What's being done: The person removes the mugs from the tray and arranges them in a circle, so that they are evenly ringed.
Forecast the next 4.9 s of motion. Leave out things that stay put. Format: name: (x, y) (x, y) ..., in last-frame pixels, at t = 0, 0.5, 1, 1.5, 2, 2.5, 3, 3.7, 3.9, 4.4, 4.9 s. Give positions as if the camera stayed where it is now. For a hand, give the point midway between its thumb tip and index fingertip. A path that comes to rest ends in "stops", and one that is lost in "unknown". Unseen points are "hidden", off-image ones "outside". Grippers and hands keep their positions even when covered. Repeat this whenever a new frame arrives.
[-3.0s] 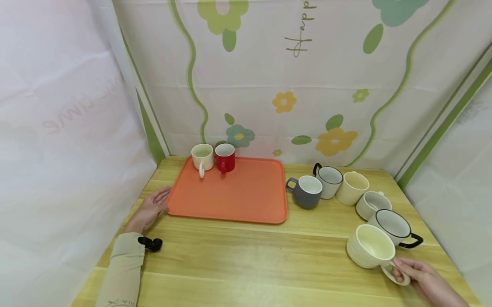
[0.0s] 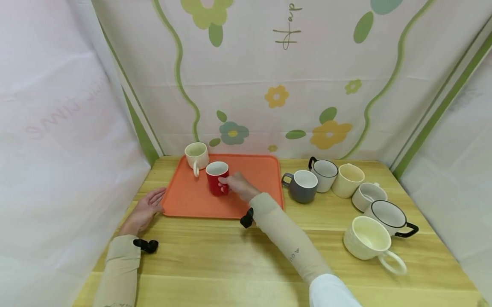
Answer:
red mug with white interior: (218, 178) (240, 188) (292, 192) (315, 218) (324, 228) (325, 230) (325, 230) (327, 230) (330, 230) (333, 232) (333, 233)
right hand: (218, 183) (250, 191) (303, 202) (328, 234) (334, 246) (333, 248) (340, 249) (328, 226) (331, 228) (335, 227) (303, 199)

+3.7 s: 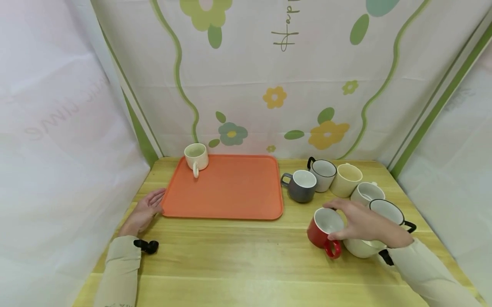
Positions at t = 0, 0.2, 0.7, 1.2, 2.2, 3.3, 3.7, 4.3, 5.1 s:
small cream mug with ring handle: (196, 157) (196, 157) (196, 157) (196, 157) (196, 157) (193, 182) (201, 190) (232, 185) (294, 200)
right hand: (328, 224) (331, 227) (335, 226) (302, 198) (195, 180) (190, 192) (208, 188) (231, 201) (271, 213)

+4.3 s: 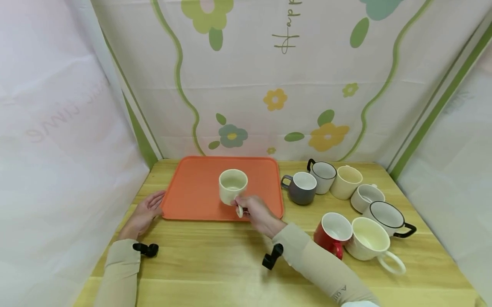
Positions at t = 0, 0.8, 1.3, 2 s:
small cream mug with ring handle: (233, 187) (295, 202) (308, 206) (310, 210)
right hand: (232, 203) (272, 215) (284, 214) (286, 214)

